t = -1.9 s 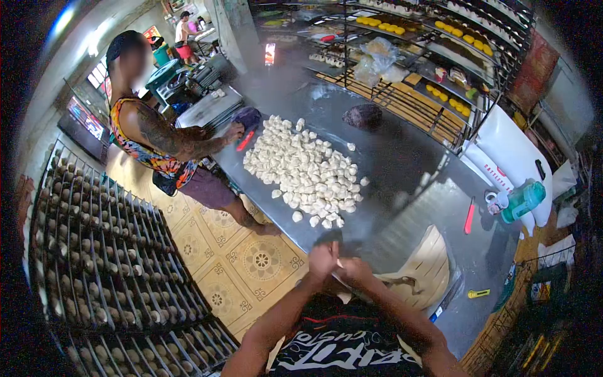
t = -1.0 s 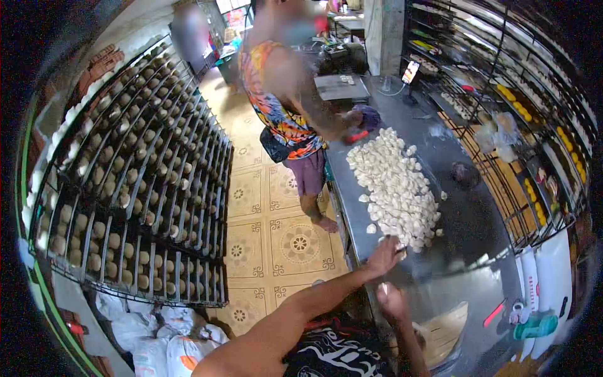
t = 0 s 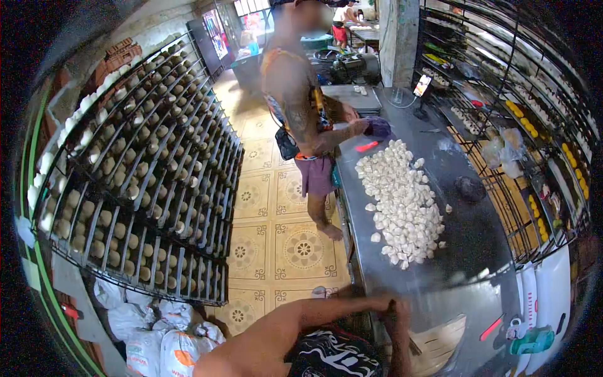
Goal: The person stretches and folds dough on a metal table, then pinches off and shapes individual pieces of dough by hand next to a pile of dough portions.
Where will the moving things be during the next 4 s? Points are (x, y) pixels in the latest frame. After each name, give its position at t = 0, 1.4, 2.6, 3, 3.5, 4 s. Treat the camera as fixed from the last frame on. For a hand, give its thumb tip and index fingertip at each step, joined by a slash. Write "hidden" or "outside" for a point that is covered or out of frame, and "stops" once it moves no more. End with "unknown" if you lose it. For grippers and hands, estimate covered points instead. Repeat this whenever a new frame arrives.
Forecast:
long dough strip: (397, 310) (404, 290) (397, 297) (405, 293) (400, 300) (410, 297)
left hand: (402, 294)/(403, 291) (406, 283)/(408, 278) (400, 294)/(391, 295) (411, 268)/(411, 258) (404, 293)/(396, 297) (413, 273)/(416, 262)
right hand: (391, 304)/(394, 302) (393, 283)/(396, 282) (391, 299)/(394, 296) (405, 299)/(407, 297) (393, 297)/(393, 294) (399, 292)/(403, 288)

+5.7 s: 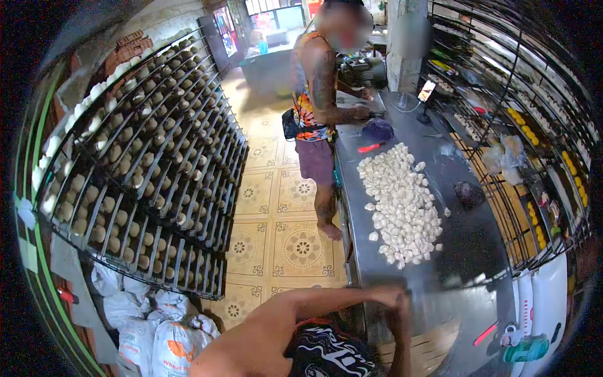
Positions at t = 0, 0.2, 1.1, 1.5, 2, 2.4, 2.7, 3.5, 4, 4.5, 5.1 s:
long dough strip: (401, 303) (391, 311) (367, 299) hidden hidden hidden hidden hidden hidden hidden hidden
long dough strip: hidden hidden hidden (429, 337) (428, 338) (412, 332) (395, 310) (386, 301) (406, 317) (406, 313) (409, 316)
left hand: (397, 302)/(405, 288) (389, 312)/(387, 309) (373, 294)/(381, 292) (399, 340)/(394, 339) (454, 329)/(461, 320) (388, 328)/(394, 325) (370, 252)/(373, 251) (371, 279)/(371, 275) (376, 287)/(364, 289) (375, 269)/(365, 272) (371, 281)/(360, 287)
right hand: (388, 304)/(391, 298) (384, 315)/(389, 309) (368, 301)/(372, 299) (415, 352)/(418, 350) (453, 341)/(462, 336) (425, 338)/(435, 331) (384, 302)/(389, 298) (376, 343)/(383, 331) (370, 298)/(380, 287) (362, 292)/(365, 284) (361, 292)/(368, 283)

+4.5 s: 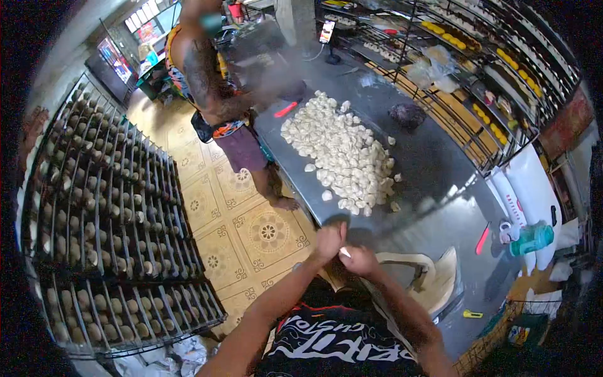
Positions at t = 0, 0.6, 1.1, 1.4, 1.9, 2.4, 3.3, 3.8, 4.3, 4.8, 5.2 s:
long dough strip: (396, 258) (401, 259) (406, 261) (405, 260) (409, 261) (404, 260) (409, 265) (405, 264) (406, 269) stops
left hand: (343, 228)/(335, 235) (346, 243)/(338, 253) (360, 244)/(361, 237) (349, 245)/(340, 253) (355, 244)/(358, 225) (348, 221)/(341, 228) (351, 212)/(345, 198) (354, 228)/(345, 236) (359, 250)/(354, 248) (360, 218)/(351, 206) (356, 240)/(346, 241)
right hand: (342, 259)/(341, 249) (341, 258)/(343, 245) (349, 247)/(350, 240) (347, 256)/(349, 249) (351, 243)/(351, 238) (348, 256)/(346, 254) (350, 250)/(350, 241) (350, 258)/(350, 250) (354, 252)/(357, 248) (353, 251)/(355, 243) (355, 257)/(356, 246)

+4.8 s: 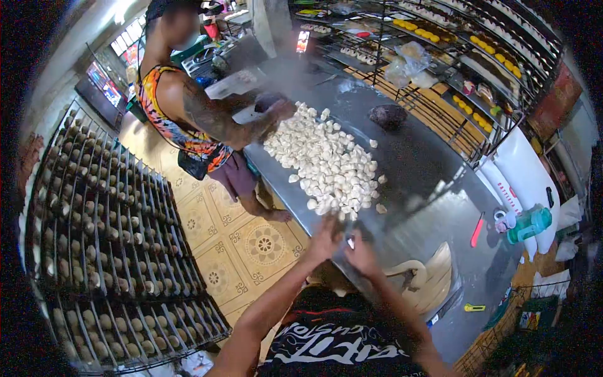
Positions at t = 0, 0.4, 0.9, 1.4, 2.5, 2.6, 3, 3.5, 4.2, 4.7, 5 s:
long dough strip: (396, 270) (392, 270) (394, 274) (389, 276) (391, 276) (392, 276) (389, 279) (383, 277) (385, 275) (385, 274) (375, 273)
left hand: (340, 224)/(331, 212) (341, 245)/(333, 247) (352, 257)/(347, 257) (337, 222)/(332, 209) (354, 256)/(348, 261) (349, 247)/(341, 251) (355, 256)/(354, 244) (343, 235)/(336, 244) (352, 243)/(344, 249) (358, 255)/(350, 259) (350, 238)/(341, 246)
right hand: (340, 256)/(342, 248) (343, 262)/(343, 251) (346, 260)/(347, 253) (343, 250)/(343, 244) (347, 265)/(347, 254) (349, 265)/(349, 254) (345, 259)/(345, 251) (341, 273)/(344, 267) (350, 269)/(350, 262) (352, 262)/(356, 251) (345, 272)/(348, 264)

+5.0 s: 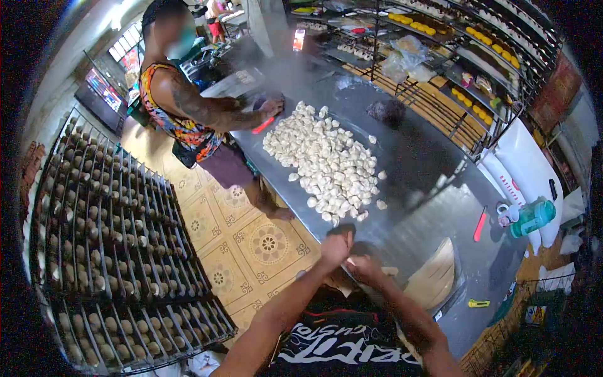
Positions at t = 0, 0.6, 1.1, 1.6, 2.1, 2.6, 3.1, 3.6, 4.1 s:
long dough strip: (377, 270) (365, 266) (355, 255) (352, 258) (355, 258) (359, 251) (354, 260) (356, 262) (361, 236)
left hand: (350, 235)/(341, 244) (351, 246)/(341, 258) (353, 250)/(353, 243) (352, 223)/(348, 220) (356, 250)/(348, 258) (356, 237)/(353, 226) (354, 236)/(345, 244) (357, 258)/(358, 261) (356, 207)/(349, 199)
right hand: (347, 270)/(349, 261) (348, 265)/(349, 254) (346, 250)/(349, 240) (350, 267)/(350, 259) (348, 259)/(348, 252) (354, 249)/(359, 240) (346, 269)/(347, 260) (349, 265)/(348, 257) (350, 246)/(353, 239)

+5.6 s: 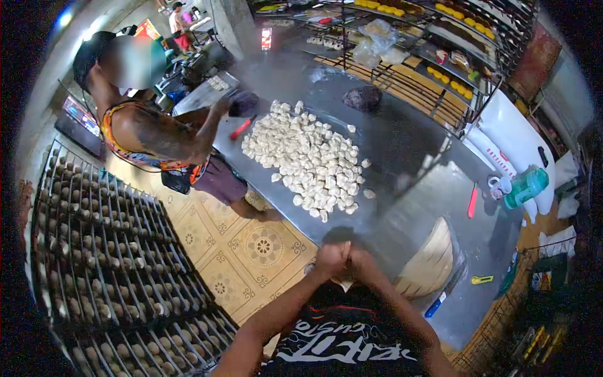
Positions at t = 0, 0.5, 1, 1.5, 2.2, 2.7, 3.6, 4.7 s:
scored dough slab: (430, 261) (430, 261) (430, 261) (440, 265) (441, 273) stops
long dough strip: (348, 254) (332, 248) (345, 269) hidden hidden hidden hidden hidden
long dough strip: hidden hidden hidden hidden (434, 262) (382, 266) (421, 257) (375, 261)
left hand: (349, 245)/(337, 257) (312, 217)/(315, 201) (347, 266)/(349, 263) (405, 281)/(398, 282) (438, 242)/(438, 235) (347, 272)/(349, 264) (383, 261)/(386, 250) (363, 251)/(355, 242)
right hand: (342, 257)/(344, 253) (324, 247)/(329, 252) (351, 265)/(351, 260) (433, 289)/(438, 282) (458, 250)/(461, 242) (423, 258)/(431, 244) (472, 237)/(473, 238) (382, 292)/(383, 287)

